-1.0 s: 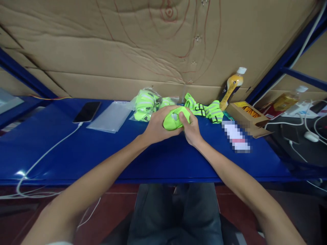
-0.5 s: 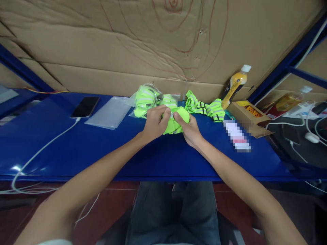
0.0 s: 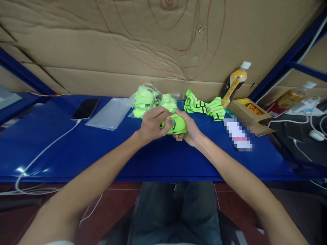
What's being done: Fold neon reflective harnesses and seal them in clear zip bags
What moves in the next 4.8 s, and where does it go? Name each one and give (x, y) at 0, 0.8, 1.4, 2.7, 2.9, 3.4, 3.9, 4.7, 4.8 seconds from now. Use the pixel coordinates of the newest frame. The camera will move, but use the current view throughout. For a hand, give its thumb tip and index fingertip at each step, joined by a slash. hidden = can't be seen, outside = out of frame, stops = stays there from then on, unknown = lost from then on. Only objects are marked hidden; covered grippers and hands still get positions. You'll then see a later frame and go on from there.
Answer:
neon reflective harness: (176, 124) (175, 120) (178, 121) (181, 120) (181, 119) (181, 119) (198, 108) (186, 116) (186, 116)
clear zip bag: (109, 114) (109, 114) (109, 114) (109, 114) (109, 114) (107, 113) (122, 114) (153, 117) (154, 118)
left hand: (170, 117)/(173, 118) (166, 115)/(163, 124) (175, 113)/(177, 115) (178, 112)/(179, 106) (144, 90)/(144, 87) (138, 106)/(114, 96) unknown
right hand: (174, 105)/(171, 122) (179, 107)/(176, 121) (178, 112)/(179, 115) (178, 105)/(182, 110) (185, 104)/(188, 108) (185, 104)/(188, 107) (204, 90)/(203, 96) (181, 102)/(184, 108) (183, 100)/(186, 107)

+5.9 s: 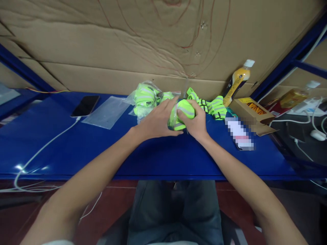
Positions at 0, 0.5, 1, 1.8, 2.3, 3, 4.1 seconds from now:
neon reflective harness: (181, 115) (180, 116) (180, 114) (178, 117) (177, 117) (179, 116) (174, 117)
left hand: (180, 131)/(181, 99) (180, 128)/(177, 102) (175, 126)/(177, 102) (183, 132)/(178, 93) (182, 130)/(177, 93) (173, 128)/(177, 103) (178, 126)/(173, 107)
right hand: (177, 109)/(181, 105) (177, 108)/(179, 107) (171, 121)/(177, 109) (182, 106)/(174, 115) (178, 106)/(174, 106) (177, 109)/(181, 107) (174, 115)/(177, 111)

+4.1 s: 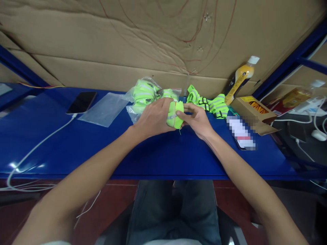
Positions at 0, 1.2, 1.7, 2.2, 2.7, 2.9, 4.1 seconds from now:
neon reflective harness: (175, 115) (167, 110) (168, 124) (170, 110) (176, 120) (180, 118) (177, 118)
clear zip bag: (155, 114) (167, 110) (171, 120) (168, 104) (175, 116) (178, 114) (175, 113)
left hand: (179, 124)/(174, 105) (179, 125)/(174, 93) (185, 122)/(181, 114) (173, 92)/(170, 91) (179, 102)/(173, 106) (186, 108)/(182, 105) (181, 105)/(176, 104)
right hand: (175, 113)/(178, 109) (176, 117)/(177, 112) (173, 126)/(174, 120) (184, 101)/(182, 99) (181, 103)/(183, 104) (185, 101)/(186, 101) (168, 130)/(171, 119)

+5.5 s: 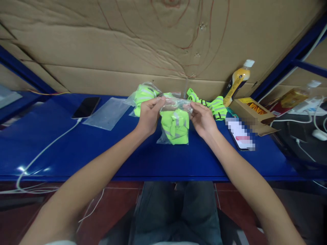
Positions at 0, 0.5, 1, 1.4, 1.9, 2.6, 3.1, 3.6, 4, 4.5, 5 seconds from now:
neon reflective harness: (175, 126) (179, 126) (179, 127) (179, 128) (180, 131) (179, 134) (178, 134) (179, 130) (181, 128) (171, 114) (162, 79)
clear zip bag: (175, 121) (179, 122) (178, 123) (179, 124) (178, 127) (177, 130) (177, 130) (178, 126) (179, 124) (171, 108) (160, 72)
left hand: (169, 97)/(167, 108) (171, 100)/(170, 108) (169, 102)/(165, 111) (170, 102)/(173, 107) (175, 106)/(174, 108) (181, 110)/(176, 112) (179, 110)/(175, 113) (178, 106)/(176, 112) (183, 111)/(180, 113) (177, 105)/(172, 104) (165, 68)/(156, 65)
right hand: (190, 102)/(191, 104) (192, 101)/(194, 103) (191, 101)/(192, 105) (188, 101)/(188, 105) (185, 104)/(185, 108) (180, 107)/(182, 110) (178, 110)/(181, 111) (183, 104)/(184, 107) (196, 97)/(185, 108) (170, 117)/(172, 118) (187, 103)/(183, 111)

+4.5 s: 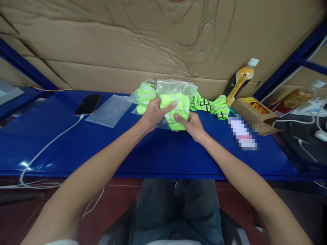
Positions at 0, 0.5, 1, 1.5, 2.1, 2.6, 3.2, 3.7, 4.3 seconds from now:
neon reflective harness: (175, 112) (166, 76) (171, 95) (170, 96) (170, 81) (170, 81) (170, 81) (170, 81) hidden
clear zip bag: (175, 105) (164, 69) (171, 92) (170, 94) (170, 76) (170, 76) (170, 76) (170, 76) hidden
neon reflective harness: (210, 105) (210, 105) (210, 105) (210, 105) (193, 95) (164, 102) (154, 82) (195, 70) (188, 89)
left hand: (180, 102)/(175, 102) (169, 65)/(160, 62) (186, 99)/(180, 86) (181, 100)/(178, 87) (193, 102)/(188, 85) (142, 78)/(161, 79) (117, 54)/(138, 65) (202, 17)/(189, 42) (169, 54)/(164, 61)
right hand: (173, 115)/(175, 116) (190, 101)/(186, 109) (189, 107)/(188, 107) (195, 107)/(199, 101) (214, 75)/(201, 83) (170, 125)/(173, 107) (192, 92)/(195, 97) (209, 30)/(204, 38) (194, 70)/(199, 73)

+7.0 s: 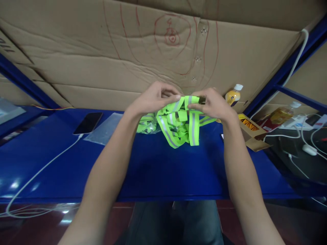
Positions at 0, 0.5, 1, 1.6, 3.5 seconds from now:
neon reflective harness: (181, 118) (174, 116) (182, 122) (185, 124) (177, 115)
left hand: (186, 101)/(179, 103) (176, 105)/(173, 97) (190, 108)/(185, 103) (196, 88)/(191, 99) (177, 88)/(167, 108)
right hand: (185, 107)/(191, 109) (179, 108)/(176, 92) (184, 121)/(189, 115) (181, 119)/(186, 113) (179, 103)/(177, 102)

